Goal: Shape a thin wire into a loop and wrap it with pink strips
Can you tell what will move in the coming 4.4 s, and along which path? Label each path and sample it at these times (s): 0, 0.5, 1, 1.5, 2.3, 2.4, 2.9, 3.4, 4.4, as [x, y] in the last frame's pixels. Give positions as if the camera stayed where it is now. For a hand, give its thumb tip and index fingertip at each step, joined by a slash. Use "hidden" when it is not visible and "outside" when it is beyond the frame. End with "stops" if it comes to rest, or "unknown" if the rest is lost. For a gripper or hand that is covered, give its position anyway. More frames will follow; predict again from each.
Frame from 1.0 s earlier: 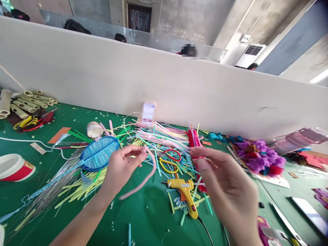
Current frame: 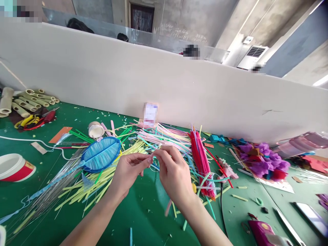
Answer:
pink strip: [169, 206] [154, 158] [158, 160] [170, 180] [170, 178] [170, 193] [165, 168] [149, 157] [145, 150]
thin wire loop: [149, 164] [149, 165] [148, 166] [147, 171] [154, 180] [155, 183] [158, 219] [144, 172] [168, 164]
left hand: [154, 158]/[153, 158] [153, 156]/[152, 158] [152, 157]/[151, 160] [148, 160]/[149, 163] [150, 167]/[149, 169] [151, 172]/[151, 174] [156, 200]/[154, 199] [145, 167]/[144, 169] [152, 171]/[159, 169]
right hand: [161, 157]/[152, 155] [159, 160]/[154, 158] [167, 169]/[161, 163] [191, 186]/[184, 178] [187, 165]/[178, 173] [180, 164]/[175, 170] [171, 142]/[171, 143] [200, 131]/[198, 127] [162, 158]/[160, 156]

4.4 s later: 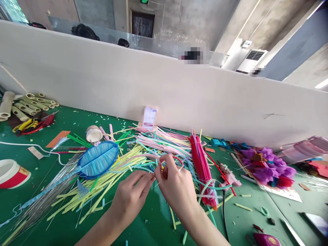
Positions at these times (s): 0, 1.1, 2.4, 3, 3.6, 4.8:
pink strip: [142, 156] [148, 181] [170, 201] [170, 167] [161, 172] [161, 166]
thin wire loop: [167, 171] [158, 179] [141, 171] [143, 175] [140, 176] [145, 180]
left hand: [149, 179]/[156, 177] [149, 174]/[151, 176] [138, 165]/[139, 165] [142, 166]/[141, 167] [140, 168]/[141, 168] [140, 169]/[142, 171]
right hand: [160, 165]/[158, 162] [161, 178]/[159, 179] [160, 197]/[150, 183] [198, 167]/[194, 162] [182, 175]/[172, 163] [185, 180]/[177, 158]

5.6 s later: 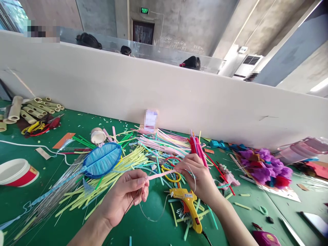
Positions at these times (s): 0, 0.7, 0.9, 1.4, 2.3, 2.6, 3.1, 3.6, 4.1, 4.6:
pink strip: [163, 174] [143, 156] [136, 150] [136, 175] [172, 198] [158, 212] [175, 182] [146, 194] [154, 174] [157, 166]
thin wire loop: [153, 204] [149, 173] [157, 175] [154, 175] [149, 176] [146, 173] [142, 168] [141, 168] [140, 168] [147, 177]
left hand: [147, 179]/[146, 186] [145, 170]/[146, 173] [146, 178]/[152, 172] [150, 183]/[155, 183] [147, 169]/[148, 170] [146, 167]/[147, 169] [142, 164]/[142, 165] [139, 166]/[140, 163] [139, 164]/[139, 164] [140, 167]/[140, 171]
right hand: [180, 168]/[174, 171] [194, 153]/[191, 149] [162, 172]/[153, 162] [160, 178]/[150, 167] [166, 189]/[156, 180] [152, 213]/[142, 193] [182, 187]/[178, 177] [152, 190]/[151, 181] [160, 179]/[156, 178] [170, 170]/[166, 158]

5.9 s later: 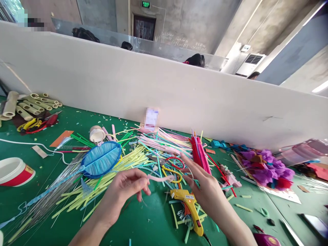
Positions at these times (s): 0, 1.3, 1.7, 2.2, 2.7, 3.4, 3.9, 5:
pink strip: [163, 180] [135, 187] [140, 187] [159, 172] [146, 180] [167, 174] [160, 186] [163, 179]
thin wire loop: [149, 193] [175, 199] [167, 191] [147, 180] [140, 172] [140, 170] [138, 171] [151, 180]
left hand: [148, 179]/[149, 184] [149, 192]/[160, 184] [147, 190]/[157, 185] [141, 176]/[144, 177] [140, 166]/[141, 164] [138, 161]/[138, 163] [138, 161]/[138, 163] [153, 171]/[151, 174]
right hand: [190, 173]/[181, 155] [155, 182]/[152, 181] [159, 187]/[147, 173] [158, 193]/[160, 195] [155, 206]/[148, 183] [196, 188]/[194, 188] [186, 186]/[175, 179] [171, 185]/[164, 180]

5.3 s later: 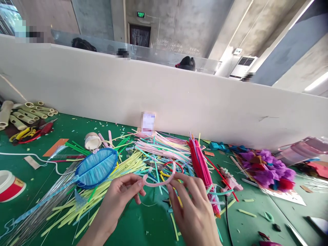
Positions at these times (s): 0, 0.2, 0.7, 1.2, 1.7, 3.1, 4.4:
pink strip: [163, 184] [163, 191] [167, 217] [168, 186] [168, 186] [159, 212] [142, 201]
thin wire loop: [149, 194] [146, 191] [155, 211] [150, 208] [150, 214] [157, 199] [144, 175]
left hand: [145, 180]/[145, 188] [143, 180]/[144, 187] [151, 190]/[153, 193] [148, 193]/[149, 199] [148, 196]/[149, 205] [146, 202]/[151, 204] [142, 175]/[145, 175]
right hand: [172, 188]/[168, 183] [201, 186]/[199, 179] [191, 182]/[185, 188] [191, 170]/[186, 173] [189, 171]/[185, 172] [168, 186]/[149, 196] [153, 211]/[150, 217]

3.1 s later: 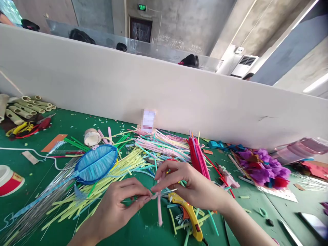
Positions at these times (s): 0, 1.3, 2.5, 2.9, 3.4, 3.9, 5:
pink strip: [159, 207] [143, 196] [158, 185] [156, 202] [157, 213] [156, 211] [169, 184]
thin wire loop: [158, 195] [144, 172] [144, 186] [148, 190] [150, 202] [152, 210] [151, 224]
left hand: [147, 198]/[152, 199] [143, 171]/[146, 171] [144, 174]/[143, 179] [144, 176]/[143, 183] [146, 179]/[148, 183] [149, 181]/[150, 186] [147, 196]/[148, 203]
right hand: [169, 183]/[150, 192] [154, 207]/[150, 212] [174, 178]/[165, 169] [175, 188]/[170, 169] [186, 184]/[172, 186] [183, 195]/[175, 203] [189, 167]/[191, 173]

